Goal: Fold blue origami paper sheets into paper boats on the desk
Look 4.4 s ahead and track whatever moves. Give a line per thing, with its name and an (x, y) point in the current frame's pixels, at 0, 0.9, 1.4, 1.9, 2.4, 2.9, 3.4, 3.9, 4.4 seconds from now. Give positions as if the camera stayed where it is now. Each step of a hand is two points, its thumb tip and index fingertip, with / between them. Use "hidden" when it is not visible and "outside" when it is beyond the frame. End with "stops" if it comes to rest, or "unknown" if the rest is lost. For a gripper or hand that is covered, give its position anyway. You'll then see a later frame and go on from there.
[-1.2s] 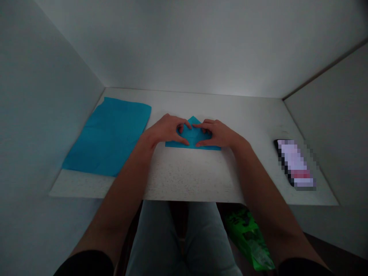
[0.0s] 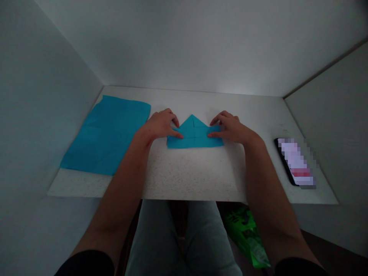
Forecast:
blue folded origami paper: (194, 134) (197, 131) (204, 126) (203, 128) (199, 126) (200, 129) (202, 136) stops
left hand: (180, 137)/(175, 127) (183, 135)/(182, 126) (184, 133)/(186, 132) (183, 132)/(181, 131) (181, 126)/(176, 116) (181, 127)/(180, 120) (189, 135)/(185, 131) (182, 136)/(181, 126) (183, 132)/(180, 126)
right hand: (208, 134)/(210, 126) (209, 134)/(210, 128) (219, 122)/(213, 121) (219, 124)/(213, 125) (216, 121)/(214, 111) (217, 122)/(212, 108) (207, 133)/(200, 125) (214, 130)/(214, 126) (214, 134)/(219, 129)

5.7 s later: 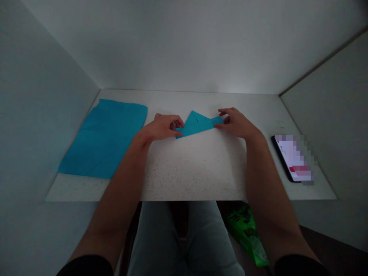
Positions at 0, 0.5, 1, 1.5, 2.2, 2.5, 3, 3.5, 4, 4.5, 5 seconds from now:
blue folded origami paper: (197, 124) (197, 119) (196, 119) (196, 119) (197, 117) (198, 113) (193, 116) (190, 108) (198, 106) (193, 119) (193, 120)
left hand: (180, 135)/(181, 130) (177, 125)/(178, 119) (182, 129)/(181, 122) (184, 127)/(184, 126) (183, 121)/(189, 120) (184, 115)/(189, 114) (188, 120)/(185, 101) (182, 106)/(179, 103) (186, 116)/(185, 109) (186, 124)/(183, 119) (194, 130)/(193, 116)
right hand: (215, 126)/(216, 112) (213, 125)/(215, 117) (212, 126)/(211, 124) (211, 128)/(210, 122) (206, 126)/(205, 111) (208, 114)/(215, 97) (201, 119)/(196, 113) (197, 121)/(196, 105) (213, 109)/(209, 104) (201, 122)/(201, 117) (195, 127)/(193, 116)

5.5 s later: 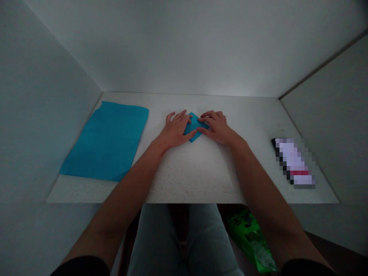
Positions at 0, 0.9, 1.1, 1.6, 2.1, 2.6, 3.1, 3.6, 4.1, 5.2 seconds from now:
blue folded origami paper: (194, 126) (193, 131) (194, 129) (193, 132) (194, 131) (192, 126) (194, 124) (197, 115) (194, 113) (200, 113)
left hand: (194, 132)/(193, 121) (193, 141)/(192, 122) (188, 125)/(188, 123) (187, 136)/(184, 130) (183, 131)/(181, 128) (182, 123)/(183, 117) (185, 122)/(180, 115) (184, 111)/(181, 104) (185, 114)/(183, 107) (186, 113)/(188, 110)
right hand: (196, 130)/(196, 122) (201, 130)/(200, 129) (201, 127)/(204, 129) (204, 134)/(202, 130) (206, 128)/(206, 129) (203, 123)/(203, 125) (205, 116)/(208, 118) (212, 108)/(207, 110) (206, 116)/(205, 109) (220, 101)/(212, 103)

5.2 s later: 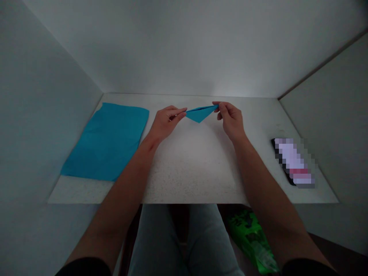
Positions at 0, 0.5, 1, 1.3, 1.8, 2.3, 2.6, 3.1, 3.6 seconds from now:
blue folded origami paper: (200, 113) (199, 114) (196, 116) (198, 123) (200, 114) (197, 122) (198, 113) (193, 111) (193, 111)
left hand: (186, 114)/(188, 110) (189, 122)/(190, 116) (190, 123)/(189, 112) (188, 124)/(188, 116) (189, 115)/(189, 112) (191, 115)/(188, 117) (183, 104)/(180, 109) (188, 109)/(180, 106) (178, 99)/(175, 110)
right hand: (219, 102)/(211, 104) (212, 108)/(208, 105) (198, 125)/(193, 123) (196, 127)/(193, 124) (199, 122)/(202, 116) (202, 115)/(203, 124) (213, 106)/(211, 115) (215, 104)/(217, 110) (206, 111)/(207, 123)

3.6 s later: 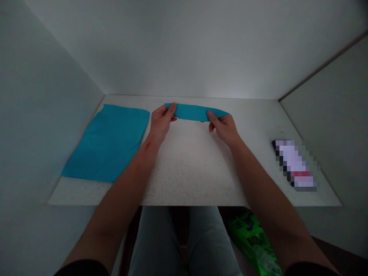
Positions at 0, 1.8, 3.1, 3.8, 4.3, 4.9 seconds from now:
blue folded origami paper: (194, 113) (255, 123) stops

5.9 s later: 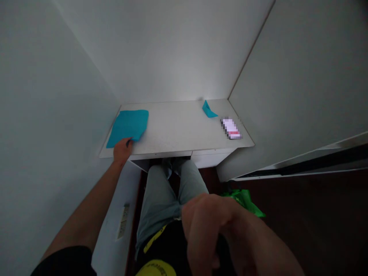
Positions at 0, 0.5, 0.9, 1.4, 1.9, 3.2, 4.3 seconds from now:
blue paper sheet: (129, 127) (131, 128) (158, 121) (173, 135) (175, 139) (178, 136) (176, 144)
left hand: (131, 141)/(132, 138) (131, 141)/(131, 141) (160, 132)/(162, 129) (182, 148)/(179, 142) (166, 162)/(164, 139) (163, 134)/(161, 137) (169, 136)/(170, 131)
right hand: outside/(172, 269) (198, 175)/(196, 159) (195, 161)/(197, 148) (191, 143)/(185, 140) (187, 150)/(187, 142) (191, 130)/(194, 133) (186, 138)/(185, 132)

